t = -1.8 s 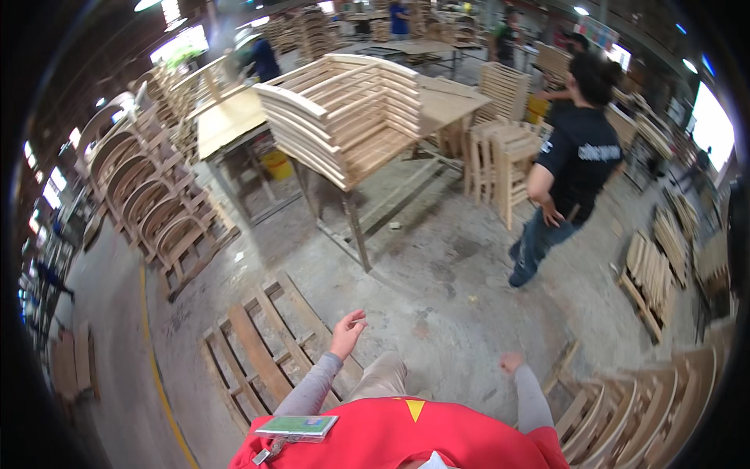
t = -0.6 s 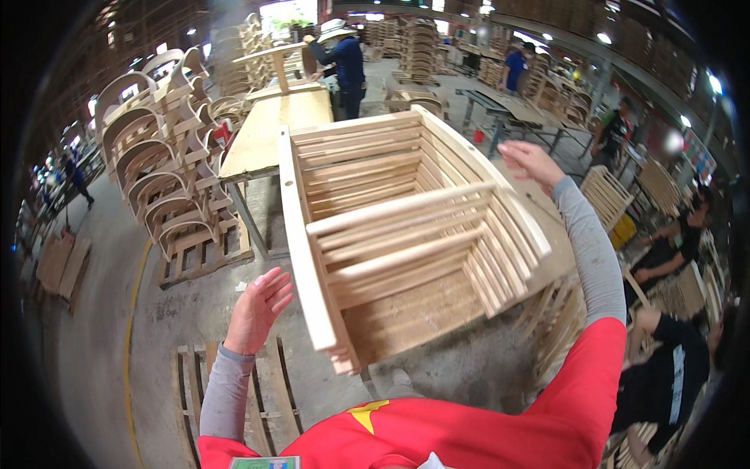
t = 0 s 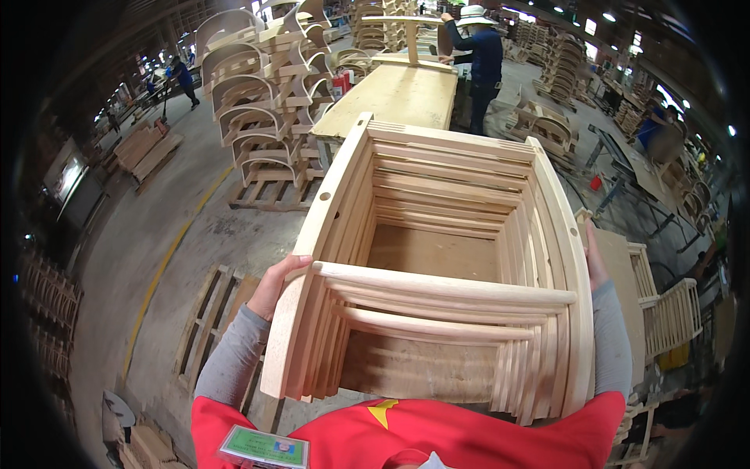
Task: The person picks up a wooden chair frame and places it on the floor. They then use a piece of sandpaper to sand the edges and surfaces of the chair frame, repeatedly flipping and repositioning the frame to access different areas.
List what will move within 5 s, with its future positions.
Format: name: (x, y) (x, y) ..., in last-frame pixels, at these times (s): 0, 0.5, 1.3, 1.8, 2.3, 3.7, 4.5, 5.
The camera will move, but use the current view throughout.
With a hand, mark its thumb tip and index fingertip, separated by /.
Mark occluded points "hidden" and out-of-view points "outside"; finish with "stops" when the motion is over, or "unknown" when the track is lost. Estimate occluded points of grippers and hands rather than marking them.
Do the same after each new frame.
light wooden chair frame: (439, 240) (341, 277) (167, 410) (200, 412) (183, 382) (203, 368) stops
left hand: (304, 257)/(318, 258) (259, 302)/(277, 272) (185, 459)/(193, 450) (196, 463)/(204, 461) (175, 422)/(183, 423) (192, 397)/(198, 396) (203, 418)/(212, 423) (223, 449)/(222, 449)
right hand: (589, 222)/(555, 238) (584, 229)/(555, 250) (183, 331)/(200, 340) (214, 360)/(223, 369) (192, 341)/(201, 349) (201, 332)/(211, 335) (232, 354)/(244, 346) (246, 413)/(253, 403)

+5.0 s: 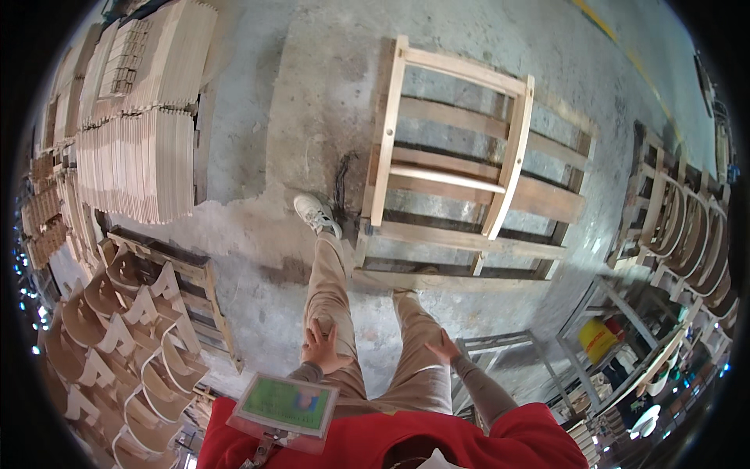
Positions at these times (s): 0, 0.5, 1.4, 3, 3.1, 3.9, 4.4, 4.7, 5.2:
light wooden chair frame: (451, 147) (451, 147) (451, 147) (450, 129) (449, 127) (448, 138) stops
left hand: (352, 360)/(333, 325) (301, 326)/(288, 291) (264, 111)/(267, 96) outside outside (340, 6)/(349, 4) outside outside (238, 160)/(256, 169)
right hand: (429, 343)/(441, 326) (398, 278)/(397, 275) (441, 84)/(439, 101) (478, 64)/(470, 70) (478, 63)/(470, 70) (380, 106)/(376, 110) (280, 12)/(290, 41) (235, 3)/(255, 23) (146, 50)/(152, 57)

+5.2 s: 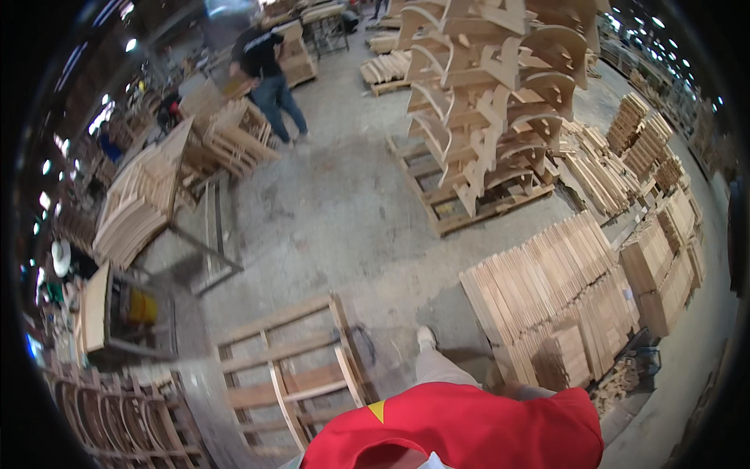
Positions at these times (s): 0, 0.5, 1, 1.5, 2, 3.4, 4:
left hand: (376, 389)/(375, 382) (339, 288)/(340, 290) (292, 216)/(291, 219) (304, 142)/(304, 147) (290, 120)/(290, 124) (304, 68)/(303, 72) (315, 57)/(314, 61)
right hand: (503, 398)/(500, 393) (428, 242)/(430, 241) (417, 190)/(418, 190) (382, 131)/(385, 134) (349, 99)/(350, 102) (350, 68)/(350, 71) (342, 63)/(344, 65)

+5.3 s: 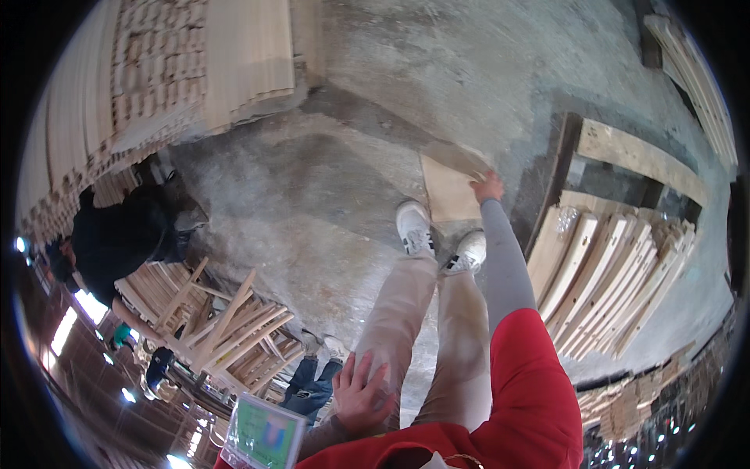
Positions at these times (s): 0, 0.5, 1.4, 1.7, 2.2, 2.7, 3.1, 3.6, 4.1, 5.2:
square brown cardboard sheet: (452, 185) (451, 165) (480, 242) (559, 301) (371, 406) (294, 425) (352, 439) (410, 448) (500, 459) (604, 439)
left hand: (391, 397)/(388, 370) (388, 394)/(380, 363) (420, 418)/(406, 385) (437, 443)/(430, 417) (422, 466)/(422, 450) (455, 468)/(455, 458) (473, 454)/(483, 443) outside/(506, 465) (522, 455)/(523, 449) (635, 420)/(636, 415)
right hand: (474, 184)/(492, 172) (478, 179)/(498, 168) (555, 260)/(564, 265) (593, 275)/(603, 260) (412, 384)/(419, 363) (298, 429)/(291, 424) (336, 440)/(330, 437) (407, 448)/(403, 448) (488, 461)/(489, 459) (598, 439)/(598, 438)

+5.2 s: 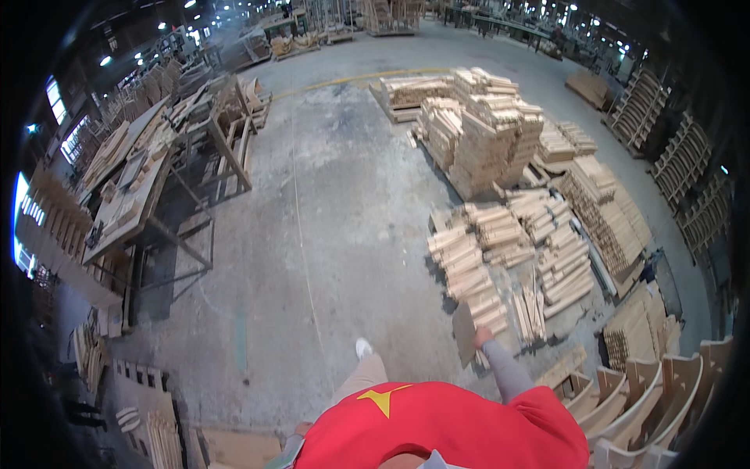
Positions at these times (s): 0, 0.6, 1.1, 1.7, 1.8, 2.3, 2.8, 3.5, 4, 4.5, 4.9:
square brown cardboard sheet: (464, 333) (469, 273) (382, 128) (392, 131) (388, 116) (374, 68) (374, 75) (387, 73) (381, 86) (379, 83) (385, 73)
creased oblong brown cardboard piece: (361, 84) (361, 84) (361, 84) (361, 84) (361, 84) (361, 84) (361, 84) (361, 84) (366, 86) (361, 87) (349, 75)
left hand: (320, 418)/(318, 420) (314, 222)/(313, 225) (292, 189)/(291, 196) (307, 99)/(306, 103) (314, 92)/(314, 95) (314, 85)/(312, 88) (325, 61)/(324, 63) (358, 64)/(358, 65) (368, 80)/(371, 80) (368, 82)/(368, 83) (352, 66)/(352, 67)
right hand: (476, 339)/(480, 334) (466, 271)/(471, 273) (386, 132)/(388, 130) (392, 132)/(394, 134) (390, 123)/(393, 125) (376, 69)/(379, 70) (377, 74)/(377, 74) (390, 72)/(391, 73) (385, 85)/(391, 86) (384, 81)/(386, 84) (385, 71)/(387, 73)

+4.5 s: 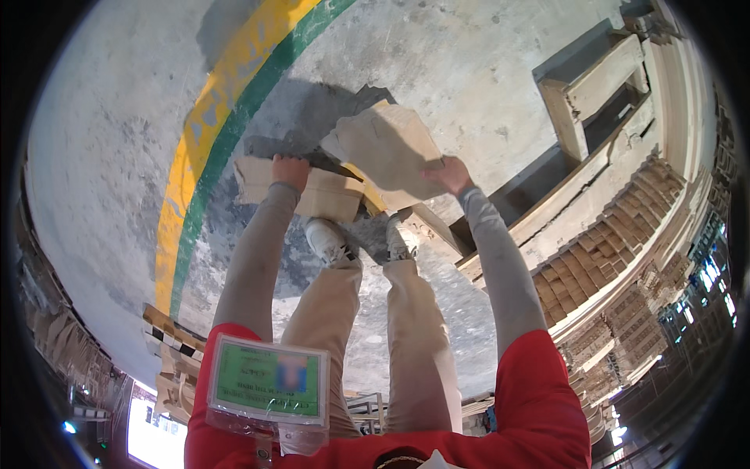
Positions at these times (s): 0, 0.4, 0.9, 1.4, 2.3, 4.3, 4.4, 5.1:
square brown cardboard sheet: (393, 152) (502, 299) (559, 372) hidden hidden hidden hidden hidden
creased oblong brown cardboard piece: (302, 188) (262, 301) (54, 262) hidden hidden hidden hidden hidden
yellowish cardboard piece: (366, 182) (476, 326) (695, 236) hidden hidden hidden hidden hidden
left hand: (318, 162)/(318, 157) (241, 314)/(241, 308) unknown
right hand: (438, 173)/(448, 165) (509, 323)/(516, 316) (550, 384)/(551, 373) unknown

